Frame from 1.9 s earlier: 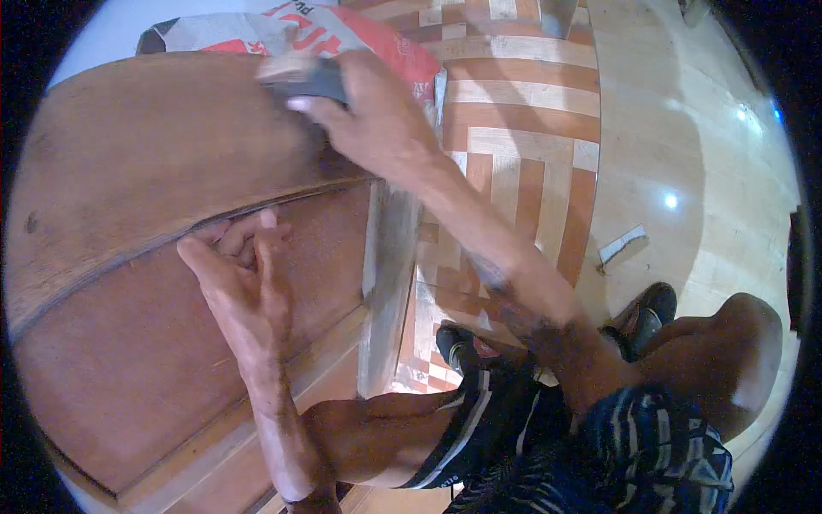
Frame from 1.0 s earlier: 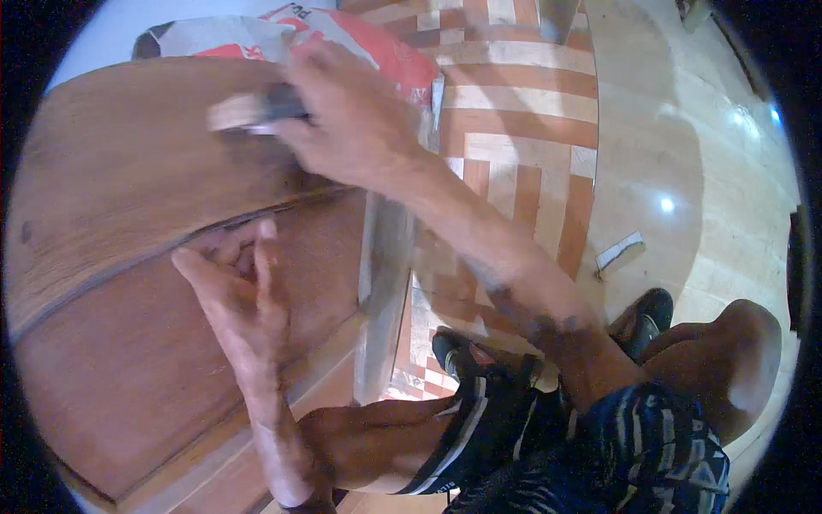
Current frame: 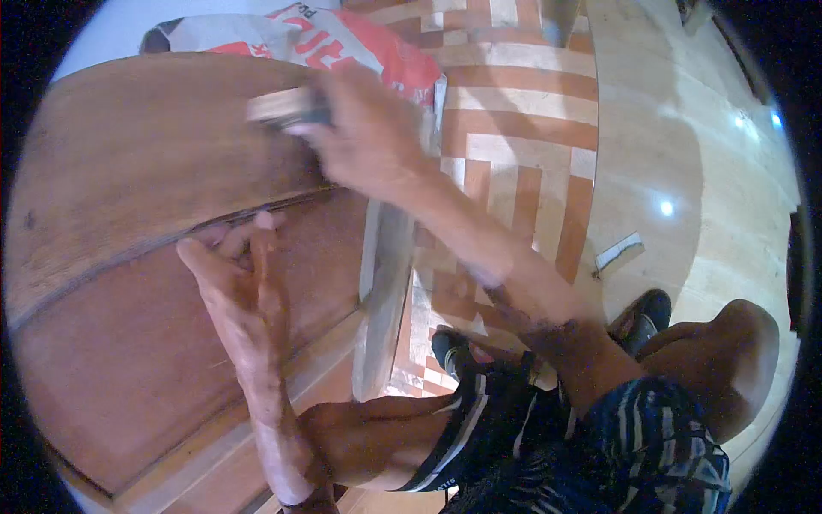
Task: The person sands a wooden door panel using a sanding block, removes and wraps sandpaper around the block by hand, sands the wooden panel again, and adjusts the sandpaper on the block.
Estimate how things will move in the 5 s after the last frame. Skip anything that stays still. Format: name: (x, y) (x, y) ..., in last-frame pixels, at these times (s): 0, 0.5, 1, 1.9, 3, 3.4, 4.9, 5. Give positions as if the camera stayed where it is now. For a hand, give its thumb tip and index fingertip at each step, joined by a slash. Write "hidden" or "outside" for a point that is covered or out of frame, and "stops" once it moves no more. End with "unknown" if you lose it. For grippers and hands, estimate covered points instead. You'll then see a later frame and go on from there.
wooden sanding block: (283, 107) (369, 56) (327, 127) (392, 134) (238, 170) (238, 184) (385, 173) (327, 180)
gray sandpaper with yellow backing: (312, 108) (369, 57) (330, 138) (409, 140) (263, 163) (264, 179) (403, 177) (349, 182)
left hand: (264, 219)/(227, 235) (268, 228)/(232, 235) (264, 214)/(233, 221) (257, 226)/(230, 237) (256, 227)/(230, 229) (252, 239)/(236, 236) (227, 244)/(236, 238) (227, 247)/(238, 240)
right hand: (304, 119)/(322, 82) (340, 89)/(369, 98) (316, 129)/(350, 130) (374, 143)/(386, 111) (284, 164)/(266, 134) (286, 186)/(269, 144) (390, 191)/(387, 164) (353, 199)/(345, 166)

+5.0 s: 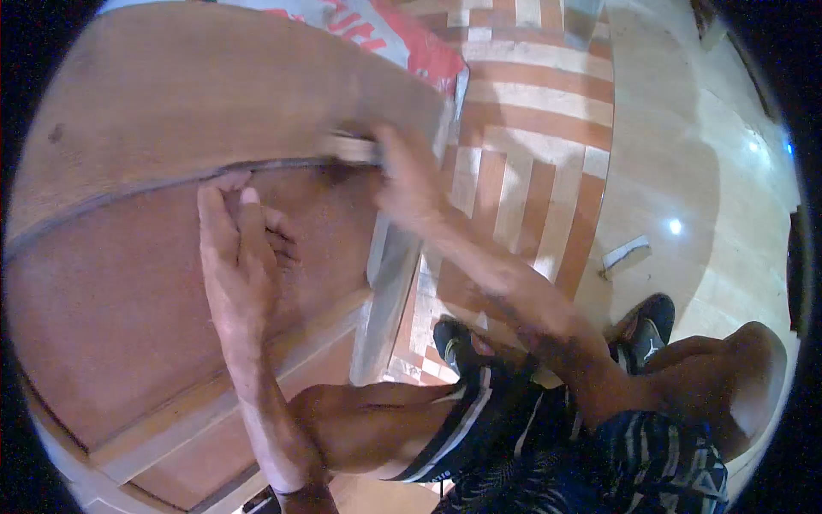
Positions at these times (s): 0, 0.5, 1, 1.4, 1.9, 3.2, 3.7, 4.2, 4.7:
wooden sanding block: (349, 148) (264, 149) (258, 159) (228, 158) (260, 141) (401, 63) (431, 57) (399, 90) (377, 109)
gray sandpaper with yellow backing: (370, 152) (288, 150) (285, 158) (248, 154) (282, 148) (401, 63) (433, 55) (399, 93) (376, 119)
left hand: (247, 190)/(258, 187) (327, 259)/(322, 248) (329, 259)/(323, 238) (335, 254)/(329, 238) (310, 236)/(298, 227) (250, 154)/(269, 169) (263, 159)/(266, 177) (272, 158)/(269, 171) (280, 157)/(268, 170)
right hand: (372, 170)/(368, 136) (315, 158)/(317, 122) (296, 170)/(293, 132) (292, 170)/(283, 133) (280, 172)/(303, 126) (386, 73)/(405, 74) (398, 67)/(403, 78) (384, 91)/(408, 83) (376, 122)/(400, 114)

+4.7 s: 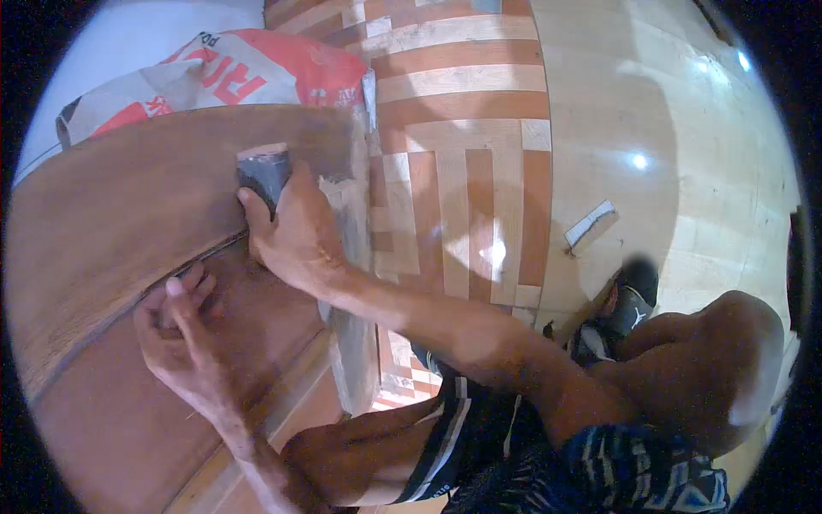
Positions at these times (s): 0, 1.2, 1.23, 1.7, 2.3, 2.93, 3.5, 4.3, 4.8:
wooden sanding block: (263, 167) (185, 199) (186, 185) (215, 147) (304, 112) (252, 163) (342, 105) (314, 116) (318, 86)
gray sandpaper with yellow backing: (265, 179) (190, 211) (188, 195) (216, 154) (304, 112) (254, 174) (343, 102) (314, 116) (318, 86)
left hand: (172, 277)/(175, 280) (178, 293)/(170, 289) (178, 293)/(171, 286) (164, 307)/(176, 284) (143, 282)/(171, 282) (146, 279)/(172, 278) stops
right hand: (264, 183)/(291, 161) (195, 202)/(222, 166) (201, 182)/(229, 154) (198, 179)/(237, 161) (280, 124)/(304, 116) (257, 181)/(279, 157) (319, 114)/(346, 109) (289, 133)/(313, 118) (300, 102)/(317, 100)

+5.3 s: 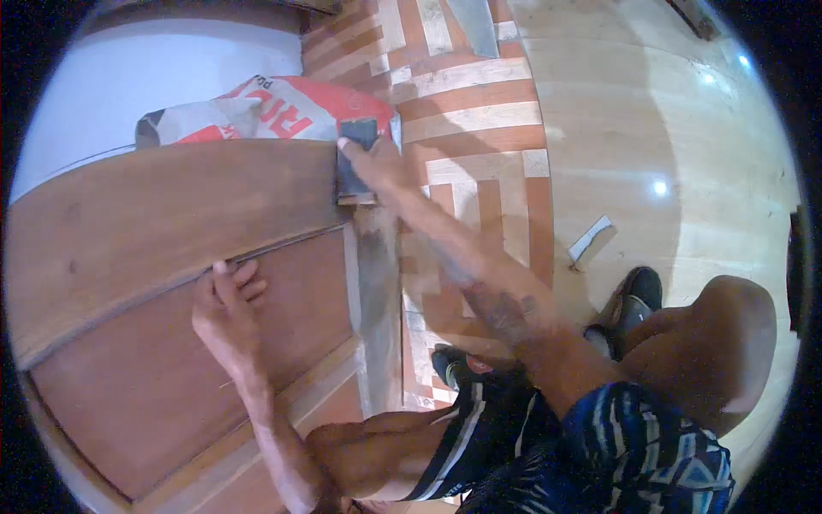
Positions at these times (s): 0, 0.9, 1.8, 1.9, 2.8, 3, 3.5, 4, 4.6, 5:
wooden sanding block: (356, 162) (422, 92) (428, 125) (470, 70) (365, 160) (352, 158) (345, 156) (347, 155) (379, 142) (373, 146)
gray sandpaper with yellow backing: (356, 157) (422, 92) (431, 128) (470, 70) (369, 162) (358, 161) (351, 158) (353, 160) (382, 149) (382, 150)
left hand: (218, 262)/(234, 268) (269, 187)/(287, 155) (367, 128)/(411, 116) (353, 143)/(399, 124) (321, 163)/(353, 129) (309, 170)/(347, 130) (316, 161)/(343, 128) (339, 147)/(347, 136) (347, 146)/(361, 134) (365, 148)/(384, 135)
right hand: (343, 140)/(356, 147) (428, 56)/(419, 59) (449, 109)/(433, 118) (480, 66)/(474, 69) (375, 182)/(382, 141) (364, 186)/(363, 137) (362, 187)/(362, 138) (369, 161)/(369, 135) (391, 137)/(391, 125) (397, 131)/(395, 121)

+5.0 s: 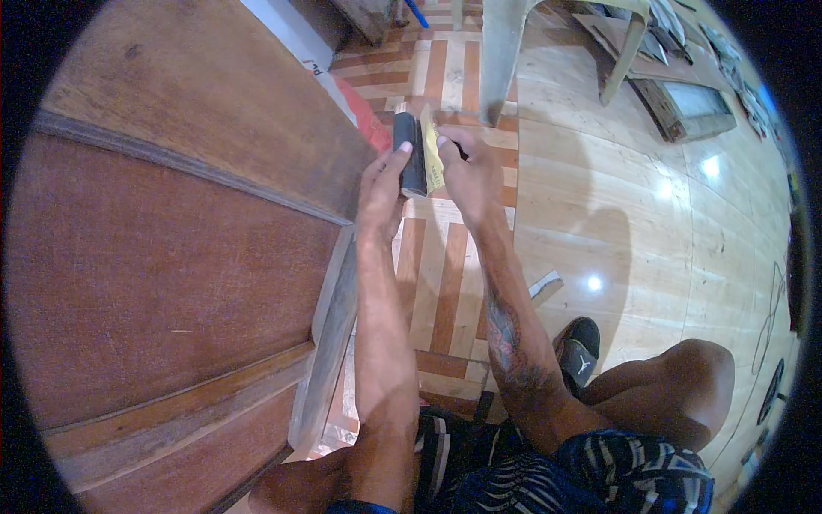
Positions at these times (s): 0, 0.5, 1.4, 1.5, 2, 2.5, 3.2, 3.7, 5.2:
wooden sanding block: (408, 149) (406, 150) (404, 144) (403, 145) (401, 142) (402, 140) (410, 148) (404, 150) (396, 98)
gray sandpaper with yellow backing: (419, 153) (427, 146) (427, 144) (425, 142) (426, 137) (427, 135) (442, 137) (445, 130) (369, 136)
left hand: (406, 146)/(418, 145) (401, 149)/(399, 143) (390, 142)/(394, 131) (388, 143)/(392, 131) (381, 142)/(386, 129) (388, 140)/(390, 127) (395, 142)/(411, 141) (380, 145)/(401, 135) (354, 129)/(384, 121)
right hand: (444, 139)/(439, 134) (467, 124)/(457, 120) (465, 124)/(456, 121) (469, 123)/(459, 118) (476, 118)/(465, 112) (477, 117)/(466, 111) (477, 114)/(466, 110) (486, 109)/(471, 104) (355, 200)/(355, 176)

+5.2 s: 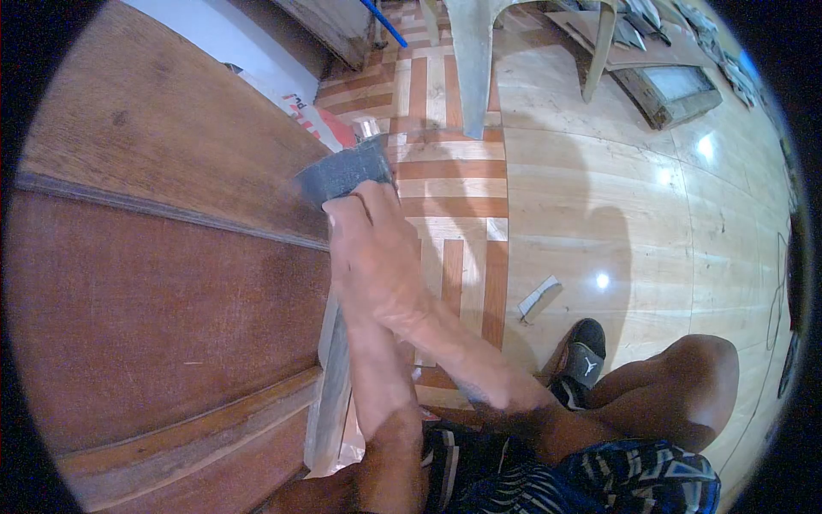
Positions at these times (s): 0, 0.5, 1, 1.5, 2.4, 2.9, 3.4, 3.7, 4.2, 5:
wooden sanding block: (369, 131) (349, 133) (346, 120) (344, 131) (378, 179) (386, 190) (393, 209) (385, 208) (391, 213) (392, 206)
gray sandpaper with yellow backing: (345, 172) (351, 163) (360, 144) (353, 155) (383, 187) (390, 198) (397, 217) stops
left hand: (332, 167)/(360, 155) (321, 155)/(355, 143) (313, 150)/(354, 144) (324, 158)/(357, 156) (358, 142)/(348, 126) (355, 148)/(352, 140) (361, 157)/(366, 151) (347, 162)/(358, 150) (353, 161)/(365, 149) (367, 161)/(366, 142)
right hand: (339, 234)/(336, 213) (350, 213)/(349, 198) (357, 200)/(354, 184) (362, 205)/(361, 187) (382, 202)/(378, 175) (391, 196)/(370, 206) (419, 184)/(370, 202) (406, 187)/(363, 208) (406, 189)/(361, 204) (402, 177)/(372, 199)

